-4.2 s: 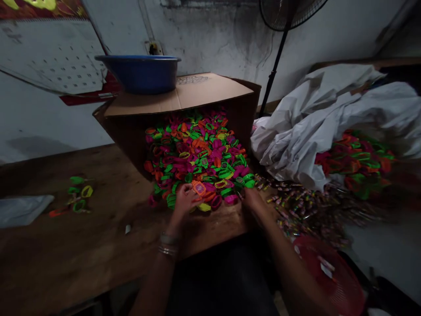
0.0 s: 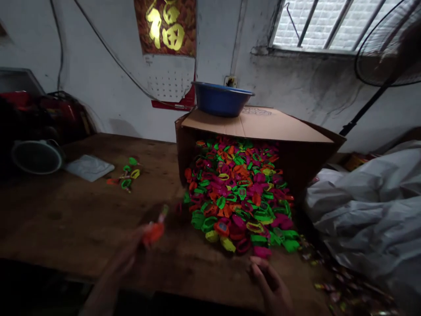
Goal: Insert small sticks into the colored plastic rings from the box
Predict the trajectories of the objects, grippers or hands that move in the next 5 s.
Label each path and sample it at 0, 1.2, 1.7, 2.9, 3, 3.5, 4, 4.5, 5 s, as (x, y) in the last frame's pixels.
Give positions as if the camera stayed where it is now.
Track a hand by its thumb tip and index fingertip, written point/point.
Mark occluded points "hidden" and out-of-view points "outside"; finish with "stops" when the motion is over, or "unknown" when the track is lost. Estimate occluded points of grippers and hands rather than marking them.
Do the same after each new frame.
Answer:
orange plastic ring: (153, 233) (114, 206) stops
small wrapped stick: (162, 214) (102, 196) (102, 196) (102, 196) (102, 196) (102, 196) (102, 196) hidden hidden
green plastic ring: hidden hidden (205, 209) (233, 252) (230, 250) (236, 284) (239, 286) (243, 288) (238, 282)
small wrapped stick: hidden hidden (249, 251) (240, 267) (239, 268) (267, 284) (255, 283) stops
left hand: (148, 225)/(151, 228) (204, 208)/(202, 203) (213, 220)/(212, 218) (231, 265)/(238, 249) (228, 254)/(230, 245) (241, 255)/(241, 279) (243, 261)/(244, 279) (245, 269)/(246, 286) (250, 290)/(246, 282)
right hand: (252, 265)/(248, 261) (305, 269)/(306, 269) (243, 257)/(238, 247) (240, 253)/(236, 259) (241, 265)/(232, 266) (274, 284)/(266, 271) (257, 280)/(256, 276) (260, 285)/(259, 281) (260, 282)/(259, 277)

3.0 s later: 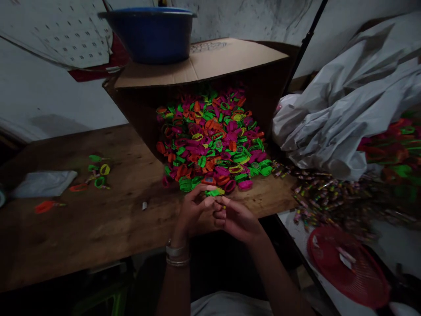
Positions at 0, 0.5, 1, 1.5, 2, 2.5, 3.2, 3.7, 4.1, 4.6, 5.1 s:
green plastic ring: (213, 193) (222, 213) (225, 213) (229, 213) (225, 211) (146, 181) (120, 151) (120, 151) (120, 151) (120, 151) hidden
small wrapped stick: (220, 201) (242, 202) (236, 206) (238, 208) (238, 206) (145, 165) (113, 156) (113, 156) hidden hidden hidden
green plastic ring: hidden hidden hidden hidden hidden (187, 185) (195, 177) (214, 207) (221, 210) (221, 221) (222, 219)
small wrapped stick: hidden hidden hidden hidden hidden hidden hidden (277, 164) (243, 193) (233, 208) (235, 211)
left hand: (213, 197)/(214, 189) (223, 192)/(228, 208) (226, 196)/(231, 207) (229, 200)/(233, 210) (236, 211)/(233, 208) (131, 178)/(154, 175) (196, 179)/(193, 180) (211, 199)/(212, 200) (219, 200)/(217, 201) (224, 204)/(227, 213) (220, 203)/(229, 215)
right hand: (223, 199)/(218, 203) (249, 200)/(244, 194) (238, 203)/(239, 201) (242, 205)/(242, 203) (242, 203)/(241, 201) (247, 200)/(244, 191) (296, 188)/(290, 184) (271, 169)/(273, 167) (242, 194)/(240, 192) (235, 209)/(230, 205) (239, 213)/(233, 210)

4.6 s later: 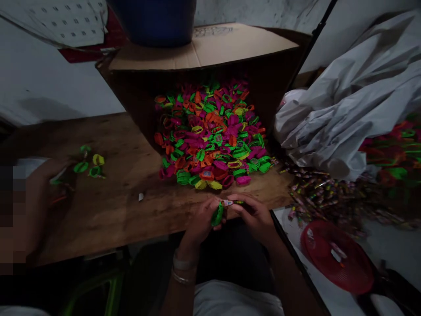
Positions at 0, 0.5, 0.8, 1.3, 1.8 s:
green plastic ring: (218, 215) (219, 213) (215, 209) (176, 186) (99, 144)
small wrapped stick: (230, 203) (232, 206) (229, 207) (171, 171) (98, 153)
left hand: (221, 198)/(224, 207) (218, 197)/(226, 210) (226, 203)/(227, 211) (175, 182)/(186, 182) (181, 182)/(181, 175)
right hand: (232, 204)/(227, 200) (236, 208)/(230, 205) (238, 207)/(228, 205) (238, 201)/(235, 183) (252, 200)/(246, 194)

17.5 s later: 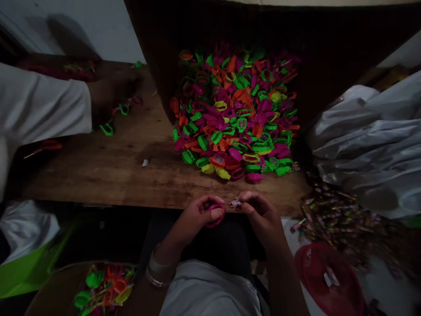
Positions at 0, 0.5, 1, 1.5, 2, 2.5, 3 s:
magenta plastic ring: (214, 215) (212, 206) (213, 216) hidden hidden hidden hidden
small wrapped stick: (236, 204) (227, 205) (227, 210) hidden hidden hidden hidden
orange plastic ring: (218, 162) (218, 162) (218, 162) (218, 162) (219, 161) (218, 186) (224, 199)
left hand: (225, 211)/(224, 204) (226, 205)/(223, 211) (224, 215)/(222, 216) (155, 167)/(165, 163) (223, 162)/(225, 156) (225, 191)/(226, 173) (232, 211)/(228, 190)
right hand: (242, 203)/(241, 200) (233, 204)/(232, 203) (231, 210)/(223, 212) (254, 196)/(249, 186) (290, 155)/(292, 157) (232, 194)/(231, 183) (236, 196)/(232, 186)

